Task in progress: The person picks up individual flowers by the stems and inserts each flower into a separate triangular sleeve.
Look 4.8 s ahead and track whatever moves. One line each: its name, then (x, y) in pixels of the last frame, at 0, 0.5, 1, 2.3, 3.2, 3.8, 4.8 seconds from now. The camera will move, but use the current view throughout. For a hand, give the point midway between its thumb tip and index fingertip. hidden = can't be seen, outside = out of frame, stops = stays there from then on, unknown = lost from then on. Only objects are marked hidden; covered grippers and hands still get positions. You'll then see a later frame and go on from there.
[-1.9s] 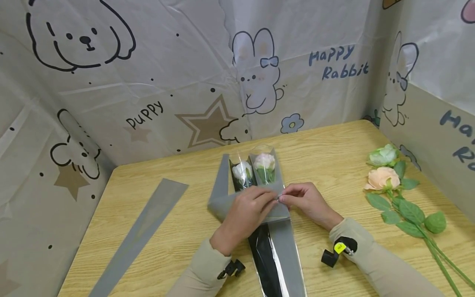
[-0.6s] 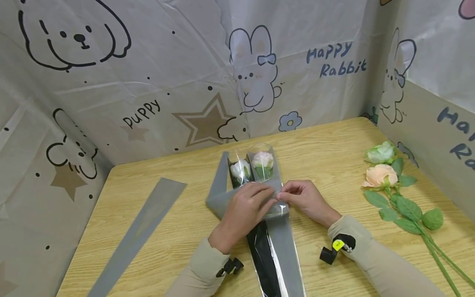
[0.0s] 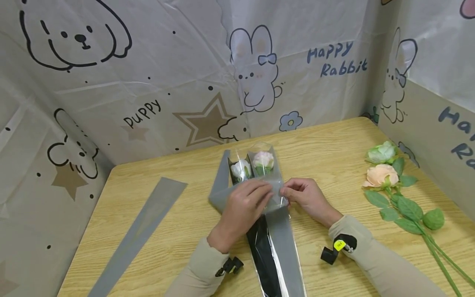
grey triangular flower sleeve: (220, 197) (227, 177) (235, 164) (229, 194) (225, 196) (223, 197) (221, 198)
left hand: (267, 189) (269, 178) (284, 178) (278, 179) (269, 175) stops
right hand: (274, 190) (277, 185) (278, 182) (290, 180) (286, 173) (307, 173) unknown

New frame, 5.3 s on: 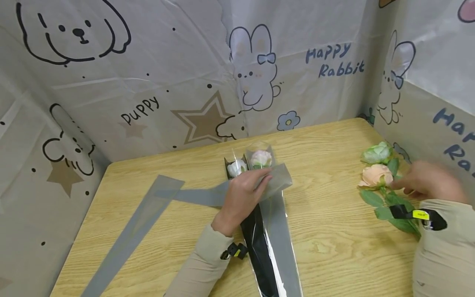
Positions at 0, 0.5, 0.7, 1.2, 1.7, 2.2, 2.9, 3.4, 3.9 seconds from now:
peach rose with leafy stem: (390, 204) (389, 203) (388, 202) (380, 200) (374, 190) (368, 182) (367, 174) (372, 168) (375, 166)
right hand: (385, 191) (375, 191) (372, 190) (362, 188) (353, 178) (339, 168) (343, 157) (355, 146) (357, 142)

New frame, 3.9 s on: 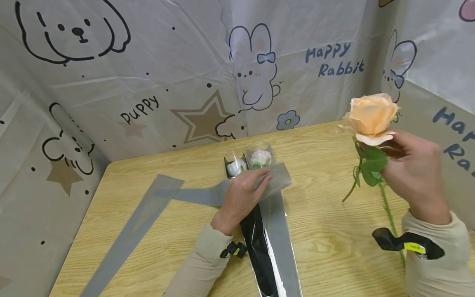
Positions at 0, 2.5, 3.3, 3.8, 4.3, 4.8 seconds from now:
peach rose with leafy stem: (374, 165) (337, 150) (321, 156) (309, 163) (297, 169) (289, 174)
right hand: (357, 141) (345, 130) (327, 140) (315, 147) (304, 153) (293, 160)

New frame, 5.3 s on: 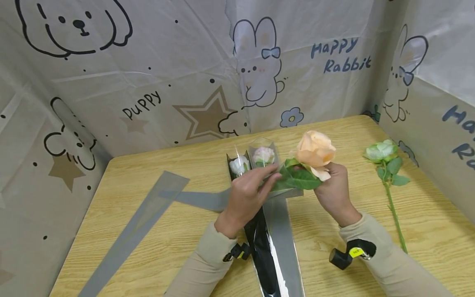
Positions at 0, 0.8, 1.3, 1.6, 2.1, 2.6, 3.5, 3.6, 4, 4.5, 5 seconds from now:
grey triangular flower sleeve: (223, 200) (222, 199) (221, 201) (222, 197) (222, 193) (216, 194) (217, 194) (218, 194) (220, 196) stops
peach rose with leafy stem: (288, 177) (287, 176) (288, 174) (286, 177) (278, 183) (272, 176) (275, 178) (276, 179) (276, 180) (274, 190) (273, 193)
left hand: (273, 171) (271, 170) (273, 172) (272, 172) (273, 171) (262, 165) (265, 166) (267, 168) (266, 166) (264, 164) (271, 171)
right hand: (293, 165) (296, 165) (296, 160) (294, 166) (286, 172) (296, 167) (266, 183) (266, 183) (267, 180) (263, 192) (265, 197)

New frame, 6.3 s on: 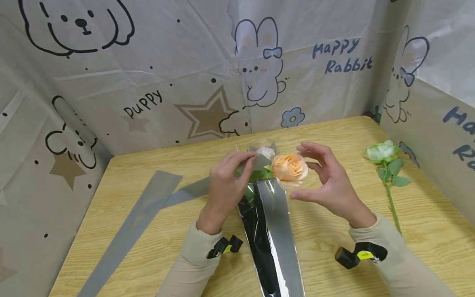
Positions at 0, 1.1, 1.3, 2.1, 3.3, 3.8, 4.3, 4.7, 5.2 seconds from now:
grey triangular flower sleeve: (207, 186) (211, 185) (212, 185) (217, 188) (223, 192) (225, 196) (240, 196) (255, 202) (254, 206)
peach rose with leafy stem: (258, 175) (258, 177) (258, 178) (250, 183) (248, 189) (251, 191) (266, 193) (278, 189) (279, 188)
left hand: (250, 157) (254, 159) (256, 160) (264, 166) (270, 170) (271, 170) (270, 171) (271, 177) (271, 181)
right hand: (288, 169) (281, 173) (279, 174) (274, 181) (278, 180) (284, 178) (297, 165) (310, 157) (319, 149)

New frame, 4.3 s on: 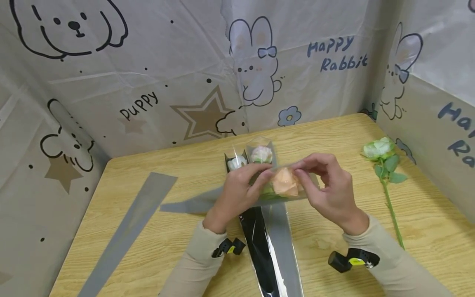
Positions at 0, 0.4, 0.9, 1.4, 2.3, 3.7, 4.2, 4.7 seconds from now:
grey triangular flower sleeve: (236, 196) (252, 202) (251, 206) (236, 208) (220, 203) (231, 217) stops
peach rose with leafy stem: (263, 192) (274, 189) (275, 187) (254, 164) (208, 163) (222, 178) stops
left hand: (266, 171) (267, 177) (268, 181) (244, 158) (200, 154) (213, 170) (198, 161) (173, 164)
right hand: (292, 164) (305, 155) (313, 148) (313, 145) (294, 166) (292, 169) stops

